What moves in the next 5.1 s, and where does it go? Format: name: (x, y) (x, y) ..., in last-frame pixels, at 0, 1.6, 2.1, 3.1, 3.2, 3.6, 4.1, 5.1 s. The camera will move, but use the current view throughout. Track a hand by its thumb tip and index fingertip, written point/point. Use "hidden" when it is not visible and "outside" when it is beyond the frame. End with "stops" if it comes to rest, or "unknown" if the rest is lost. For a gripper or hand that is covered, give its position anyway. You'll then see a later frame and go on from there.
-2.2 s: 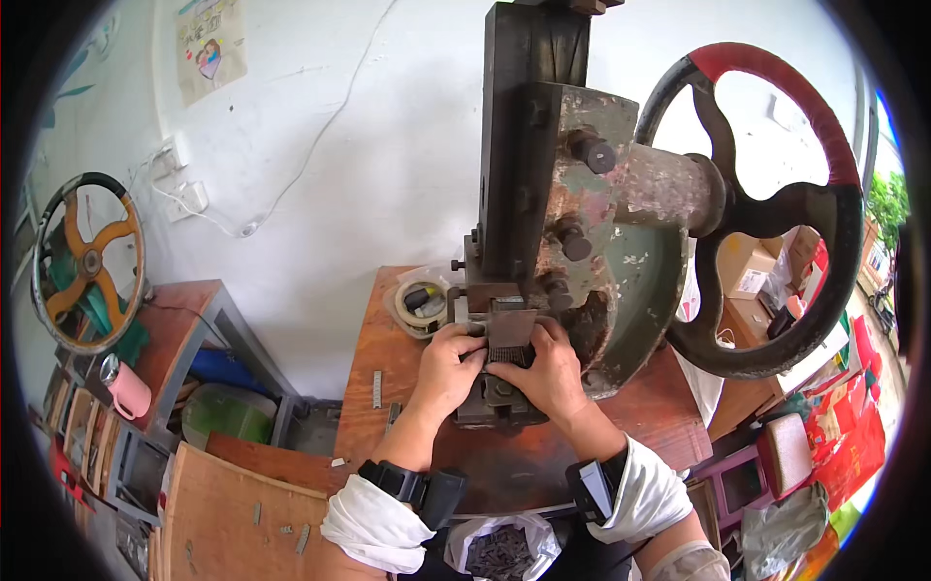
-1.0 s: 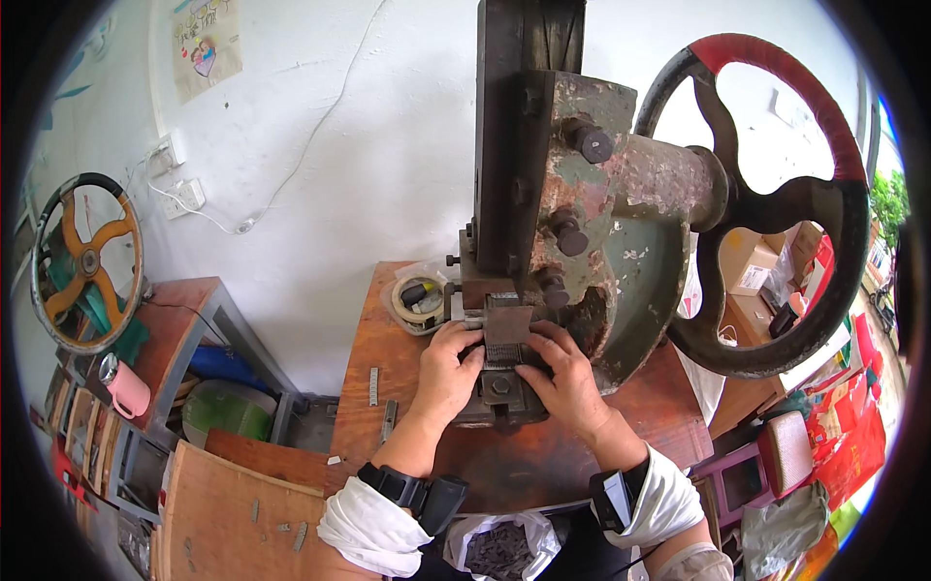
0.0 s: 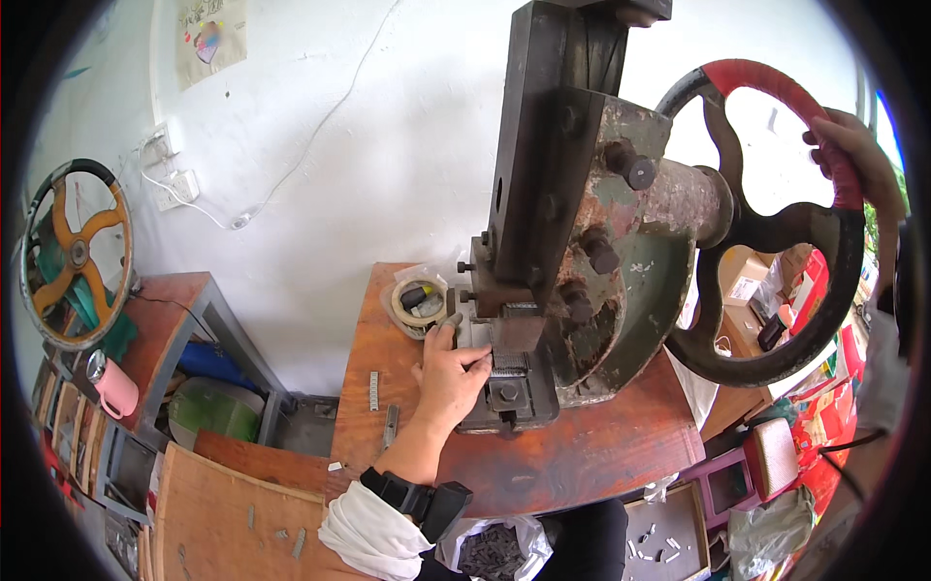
black handwheel with red-wrapped rim: (754, 227) (745, 214) (724, 236) (734, 223) (733, 222) (734, 224) (737, 225) (741, 227)
bunch of grey metal strips: (509, 360) (518, 366) (496, 360) (489, 363) (489, 364) (488, 363) (484, 361) (444, 349)
left hand: (476, 364)/(476, 354) (498, 352)/(493, 338) (486, 371)/(475, 348) (498, 377)/(479, 348) (499, 378)/(481, 348) (496, 376)/(477, 345) (498, 371)/(477, 340) (435, 362)/(423, 366)
right hand: (813, 125)/(819, 107) (773, 355)/(765, 351) (775, 235)/(771, 245) (767, 94)/(779, 114) (766, 94)/(778, 115) (767, 94)/(778, 119) (765, 95)/(780, 122) (778, 88)/(792, 91)

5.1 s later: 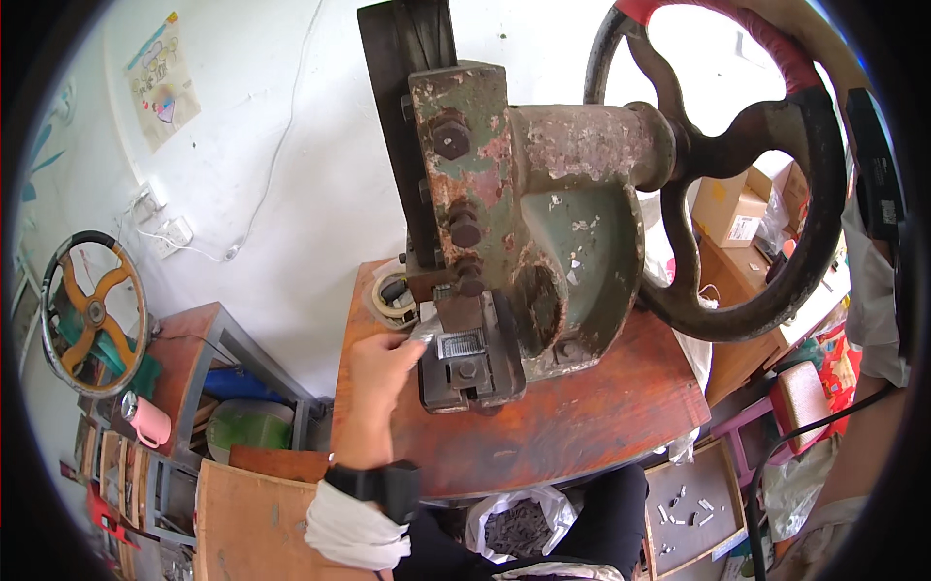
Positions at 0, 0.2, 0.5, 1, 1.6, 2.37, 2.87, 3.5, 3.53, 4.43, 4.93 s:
bunch of grey metal strips: (426, 330) (386, 415) (481, 449) (460, 455) (469, 453) (470, 455) (475, 454) (515, 523) (514, 530) hidden hidden
single perforated metal strip: (361, 383) (361, 383) (361, 383) (361, 383) (361, 383) (361, 383) (361, 383) (361, 383) (361, 383) (353, 379) (305, 499)
left hand: (418, 344)/(413, 348) (377, 435)/(370, 426) (475, 468)/(467, 438) (469, 471)/(443, 428) (468, 475)/(446, 429) (472, 472)/(451, 427) (470, 475)/(449, 427) (280, 575)/(253, 554) (274, 577)/(249, 557) (351, 383)/(350, 383) (309, 508)/(311, 491)
right hand: outside (806, 478)/(836, 430) (510, 482)/(496, 440) (479, 495)/(458, 450) (478, 478)/(466, 431) (492, 483)/(471, 452) (495, 473)/(484, 438) (514, 499)/(488, 525) (511, 514)/(494, 527) (540, 541)/(531, 524) (504, 538)/(486, 518)

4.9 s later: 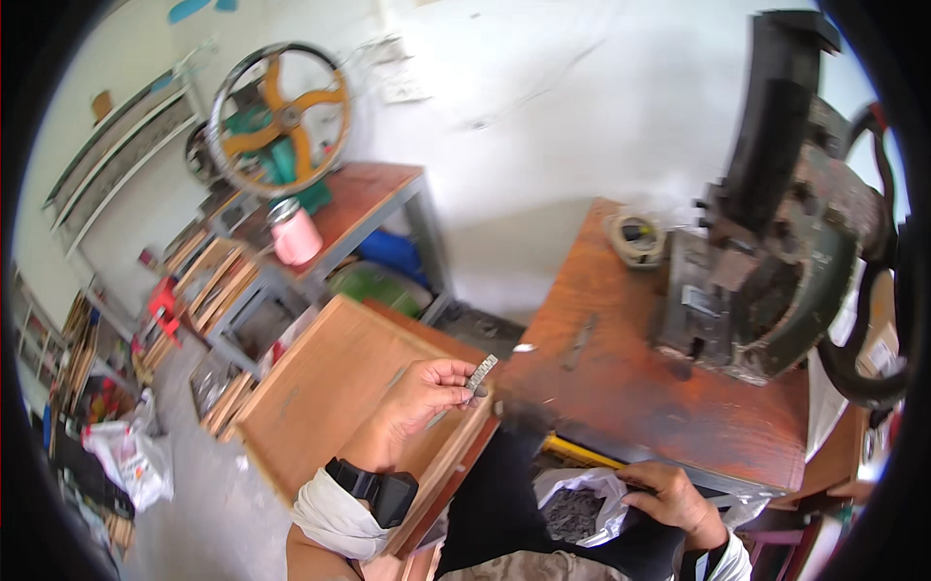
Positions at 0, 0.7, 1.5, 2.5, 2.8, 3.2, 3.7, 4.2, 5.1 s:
single perforated metal strip: (479, 376) (305, 483) (296, 473) hidden hidden hidden hidden hidden hidden
bunch of grey metal strips: hidden (324, 497) (324, 497) (329, 497) (324, 496) (324, 495) (324, 486) (513, 348) (689, 303)
left hand: (467, 388)/(477, 373) (311, 491)/(315, 482) (307, 484)/(314, 471) (323, 507)/(322, 484) (323, 508)/(322, 486) (321, 509)/(320, 484) (323, 500)/(314, 473) (508, 371)/(499, 358) (680, 284)/(686, 267)
right hand: (622, 505)/(622, 477) (521, 522)/(513, 498) (329, 499)/(323, 485) (401, 484)/(394, 470) (401, 485)/(394, 472) (405, 488)/(399, 475) (412, 489)/(406, 477) (574, 503)/(573, 482) (675, 487)/(680, 465)

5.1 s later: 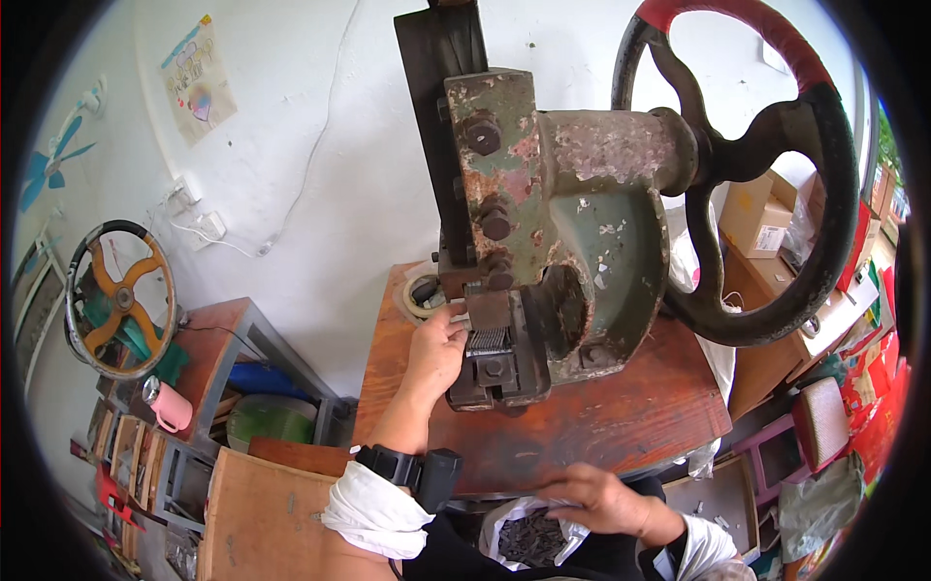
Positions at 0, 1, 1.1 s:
left hand: (467, 329)/(468, 310) (488, 341)/(487, 326) (482, 348)/(483, 334)
right hand: (553, 513)/(542, 495) (536, 355)/(555, 325) (620, 354)/(634, 335)

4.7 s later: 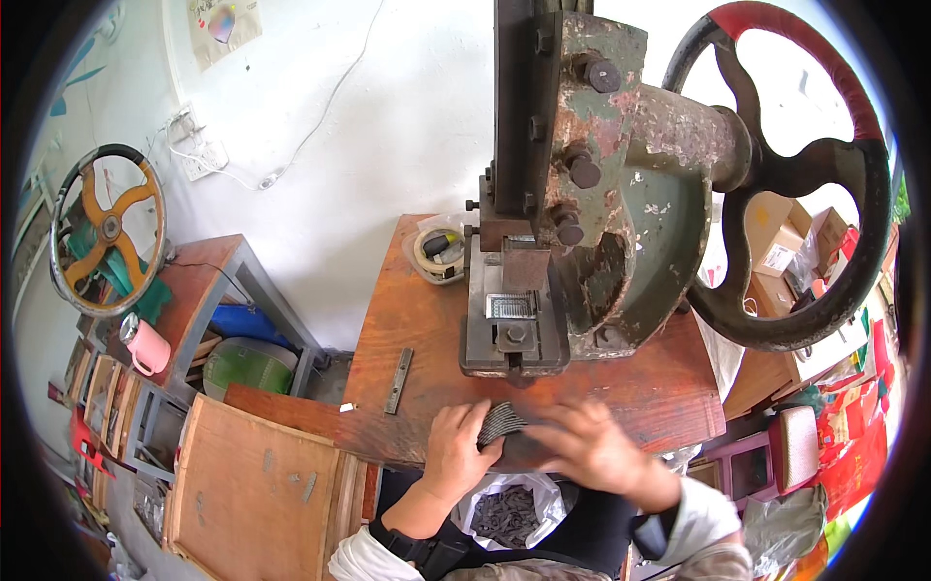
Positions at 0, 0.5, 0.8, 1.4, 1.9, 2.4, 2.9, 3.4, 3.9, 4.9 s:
bunch of grey metal strips: (502, 421) (501, 423) (487, 428) (499, 509) hidden hidden hidden hidden hidden hidden
bunch of grey metal strips: hidden hidden hidden outside outside outside outside (301, 464) (483, 274) (511, 309)
left hand: (495, 440)/(484, 402) (494, 447)/(478, 395) (477, 462)/(442, 407) outside/(243, 580) outside outside outside (298, 472)/(299, 472) (503, 299)/(475, 292) (489, 304)/(487, 292)
right hand: (547, 471)/(535, 433) (525, 442)/(516, 402) (502, 445)/(487, 409) (510, 519)/(497, 489) (546, 461)/(529, 456) (547, 427)/(541, 414) (544, 430)/(539, 419) (522, 443)/(522, 433) (519, 448)/(519, 435) (524, 325)/(538, 301)

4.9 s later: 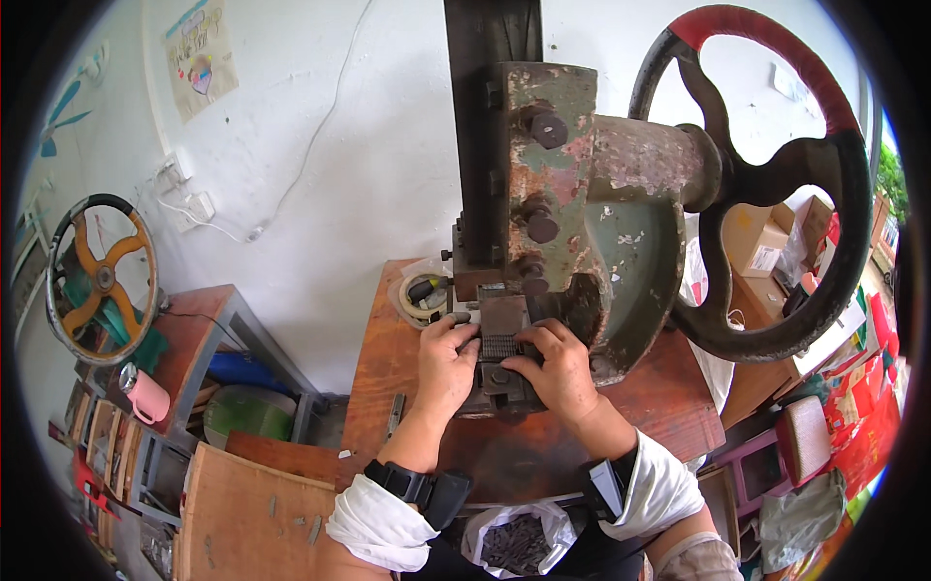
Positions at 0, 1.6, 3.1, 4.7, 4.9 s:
black handwheel with red-wrapped rim: (748, 182) (776, 182) (759, 182) (753, 178) (753, 178)
bunch of grey metal strips: (498, 347) (512, 342) (504, 342) (394, 395) (410, 449)
left hand: (477, 344)/(473, 332) (488, 345)/(485, 328) (517, 346)/(494, 325) (395, 371)/(395, 372) (442, 388)/(434, 387)
right hand: (511, 362)/(523, 338) (877, 338)/(875, 333) (777, 25)/(792, 53) (861, 373)/(864, 370) (651, 446)/(643, 410)

